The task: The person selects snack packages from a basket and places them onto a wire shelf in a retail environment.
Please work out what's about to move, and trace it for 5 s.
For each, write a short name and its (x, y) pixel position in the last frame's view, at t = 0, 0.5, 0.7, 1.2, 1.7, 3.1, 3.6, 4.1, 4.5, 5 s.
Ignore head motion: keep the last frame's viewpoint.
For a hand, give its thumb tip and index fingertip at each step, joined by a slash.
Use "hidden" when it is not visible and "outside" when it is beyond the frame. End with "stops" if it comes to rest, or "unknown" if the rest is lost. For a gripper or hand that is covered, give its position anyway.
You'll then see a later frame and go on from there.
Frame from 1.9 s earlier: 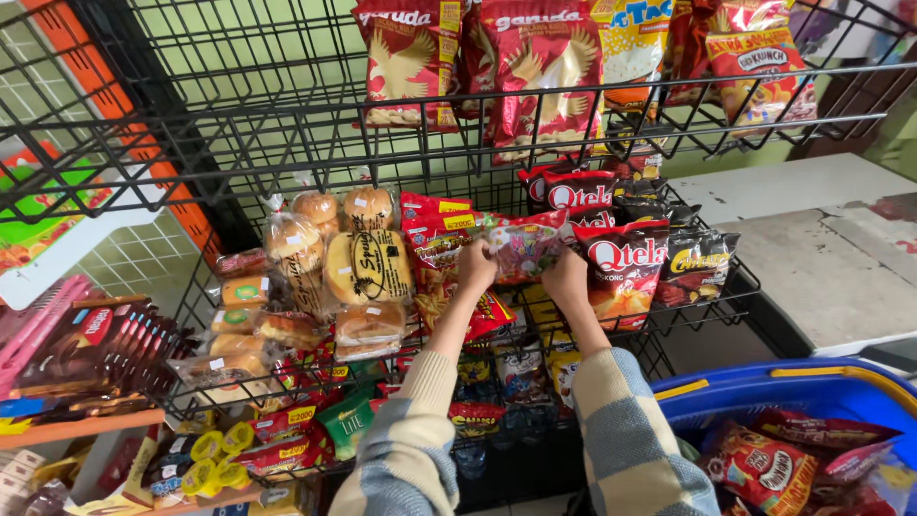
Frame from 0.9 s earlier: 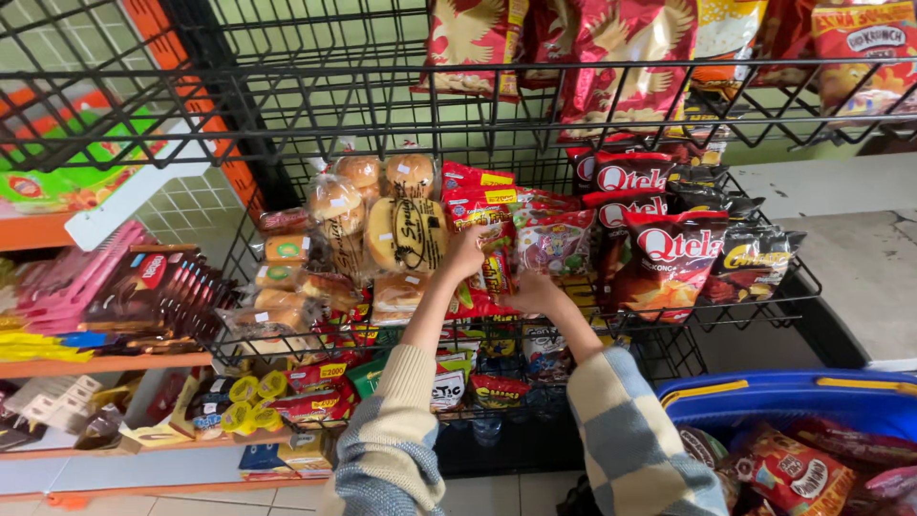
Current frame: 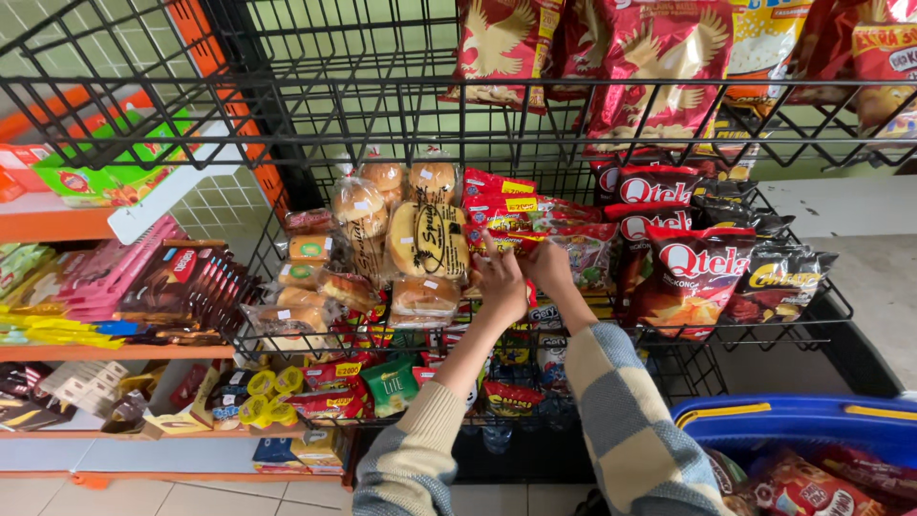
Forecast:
red and yellow snack packet: (504, 252) (496, 249) (498, 277) stops
left hand: (508, 291)/(507, 244) (522, 285)/(511, 257) (530, 307)/(522, 265) (478, 493)/(488, 447) outside outside outside outside outside outside
right hand: (516, 261)/(535, 261) (522, 275)/(522, 259) (567, 293)/(563, 275) outside outside (757, 450)/(726, 444) (867, 461)/(827, 453) outside outside outside

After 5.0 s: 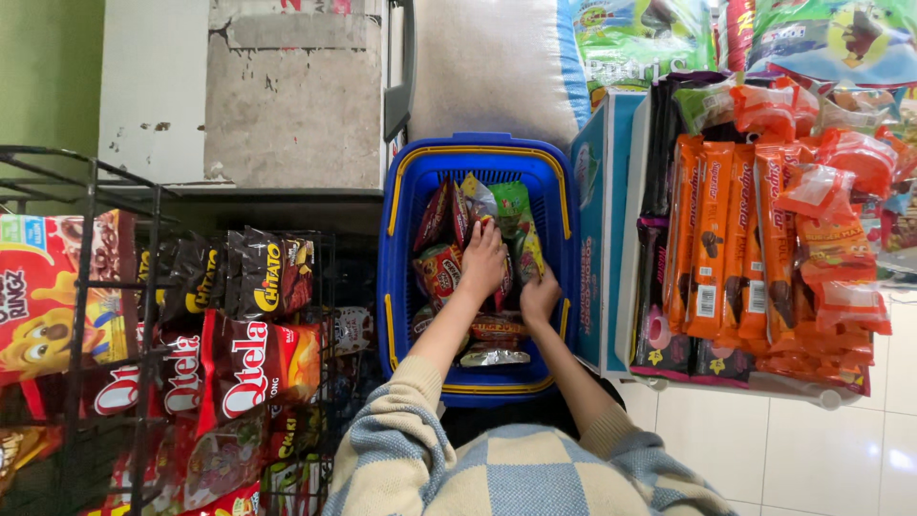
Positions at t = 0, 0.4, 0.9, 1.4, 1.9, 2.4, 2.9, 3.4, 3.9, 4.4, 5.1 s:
yellow-green Mini Jelly bag: (530, 255) (517, 255) (476, 337) (464, 463) outside outside outside outside outside outside outside
left hand: (506, 257)/(506, 242) (496, 222)/(491, 192) (479, 334)/(472, 290) (458, 404)/(438, 364) outside/(494, 461) outside outside outside outside outside outside
right hand: (536, 268)/(538, 254) (538, 279)/(540, 259) (535, 294)/(530, 280) (512, 372)/(493, 368) (582, 471)/(567, 472) outside outside outside outside outside outside

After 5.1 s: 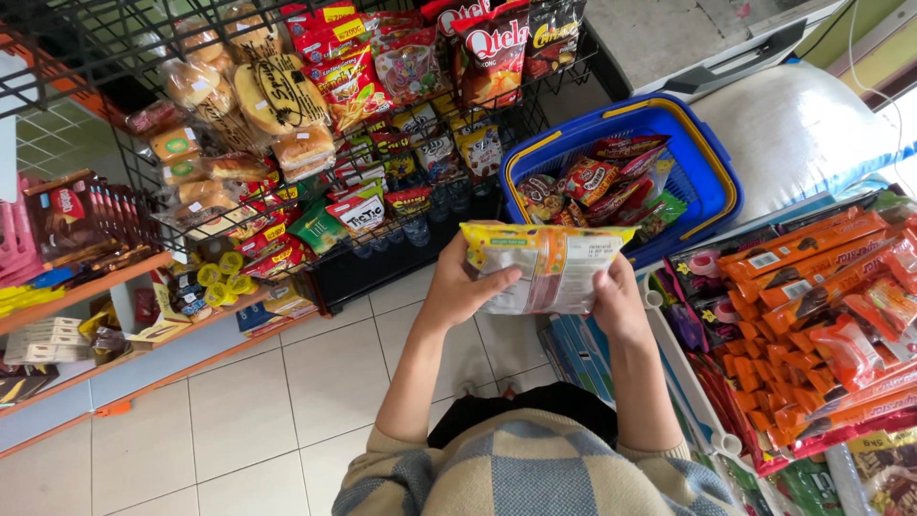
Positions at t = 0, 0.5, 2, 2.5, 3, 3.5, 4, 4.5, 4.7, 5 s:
yellow-green Mini Jelly bag: (545, 268) (548, 285) (500, 226) (466, 177) (431, 69) (413, 62) (416, 65) (414, 75) stops
left hand: (522, 278)/(505, 239) (522, 298)/(512, 248) (495, 245)/(474, 216) (440, 192)/(430, 189) (410, 93)/(394, 82) (395, 80)/(381, 77) (396, 81)/(381, 87) (404, 90)/(388, 97) (405, 95)/(391, 99) (410, 91)/(395, 100)
right hand: (604, 258)/(578, 237) (571, 290)/(567, 258) (563, 226)/(580, 193) (499, 182)/(506, 164) (468, 74)/(475, 56) (448, 66)/(451, 49) (449, 65)/(451, 52) (448, 71)/(448, 68) (450, 73)/(452, 73) (452, 79)/(456, 78)

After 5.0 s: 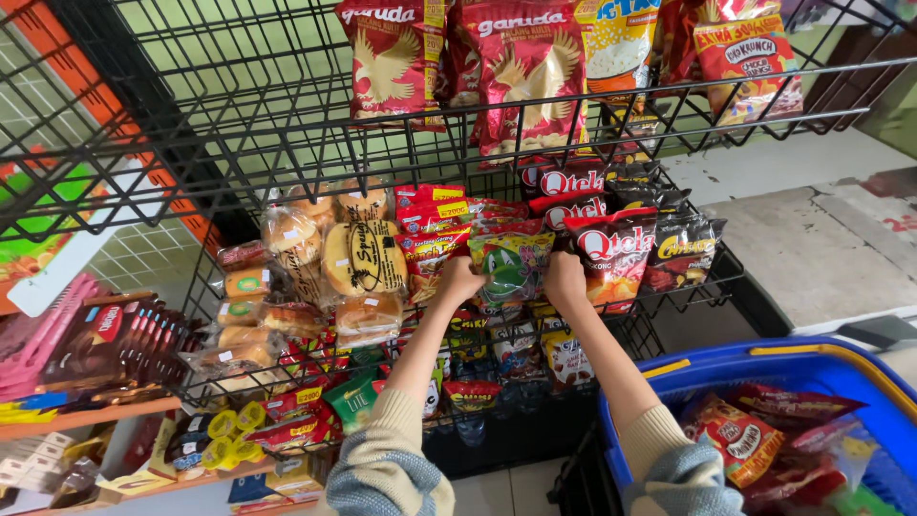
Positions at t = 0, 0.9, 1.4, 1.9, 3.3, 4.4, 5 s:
yellow-green Mini Jelly bag: (845, 454) (845, 454) (845, 454) (845, 454) (875, 467) (857, 456) outside
left hand: (496, 279)/(478, 284) outside outside outside outside (864, 439)/(808, 404) outside/(747, 473)
right hand: (545, 274)/(550, 274) (666, 515)/(651, 506) outside outside (864, 467)/(879, 476) outside outside

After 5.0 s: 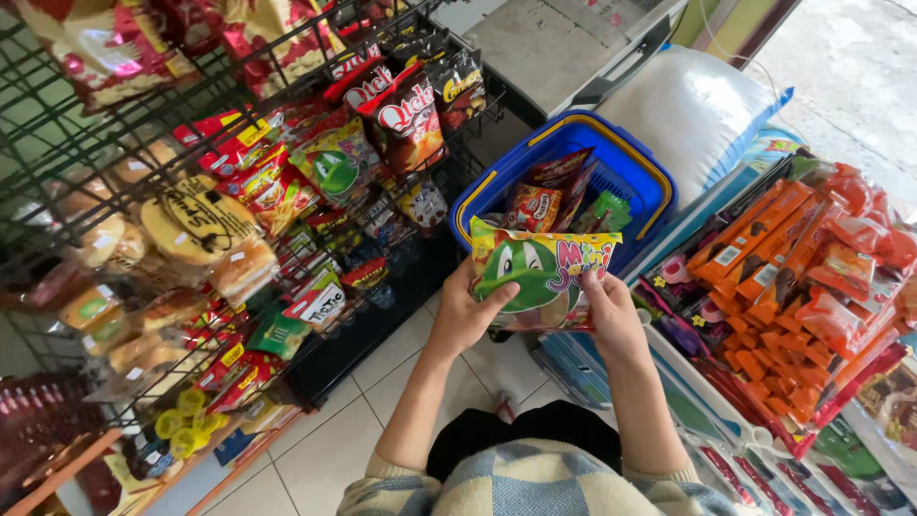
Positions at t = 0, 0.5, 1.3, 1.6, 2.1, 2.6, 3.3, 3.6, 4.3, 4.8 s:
yellow-green Mini Jelly bag: (540, 275) (488, 315) (492, 316) (509, 313) (537, 328) (563, 365) (551, 371) (540, 364) (510, 340) (504, 328)
left hand: (526, 292)/(512, 257) (474, 335)/(460, 299) (528, 403)/(470, 315) (531, 386)/(495, 303) (539, 369)/(510, 332) (560, 411)/(538, 368) (553, 429)/(537, 381) (539, 418)/(521, 370) (577, 395)/(500, 359) (472, 358)/(447, 336)
right hand: (581, 267)/(563, 278) (526, 298)/(511, 316) (514, 359)/(514, 325) (541, 370)/(531, 334) (598, 361)/(590, 349) (626, 338)/(592, 306) (608, 322)/(591, 334) (603, 325)/(593, 309) (533, 409)/(522, 362) (544, 323)/(529, 302)

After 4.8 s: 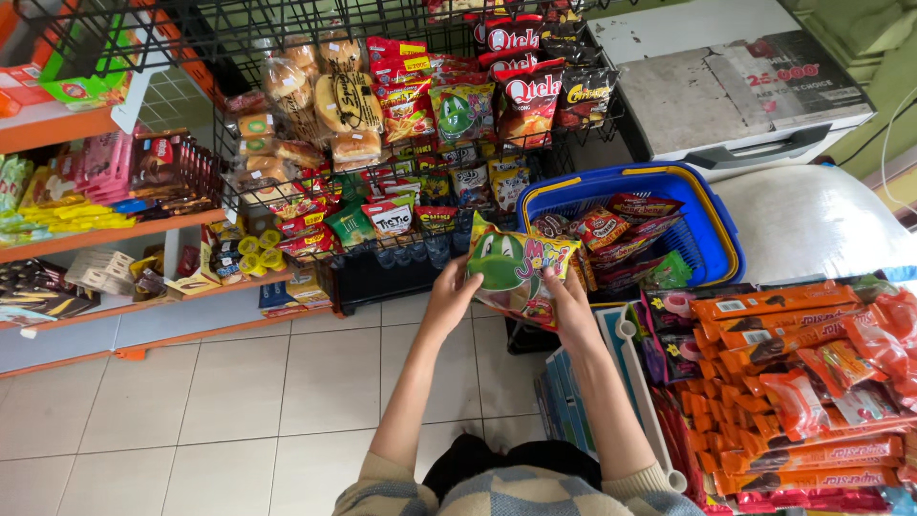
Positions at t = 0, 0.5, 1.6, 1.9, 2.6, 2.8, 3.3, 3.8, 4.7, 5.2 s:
yellow-green Mini Jelly bag: (519, 272) (494, 214) (476, 113) (474, 124) (477, 131) (477, 131) (483, 141) stops
left hand: (481, 274)/(472, 251) (468, 222)/(456, 214) (456, 124)/(445, 116) (453, 133)/(442, 126) (455, 139)/(447, 137) (448, 142)/(445, 139) (467, 158)/(463, 135) (451, 416)/(436, 420) (532, 323)/(517, 323) (556, 282)/(538, 282)
right hand: (548, 268)/(548, 256) (510, 217)/(512, 211) (505, 121)/(510, 115) (499, 125)/(505, 121) (502, 130)/(506, 131) (501, 134)/(504, 135) (509, 166)/(514, 151) (571, 322)/(577, 306) (571, 317)/(579, 317) (579, 310)/(581, 313)

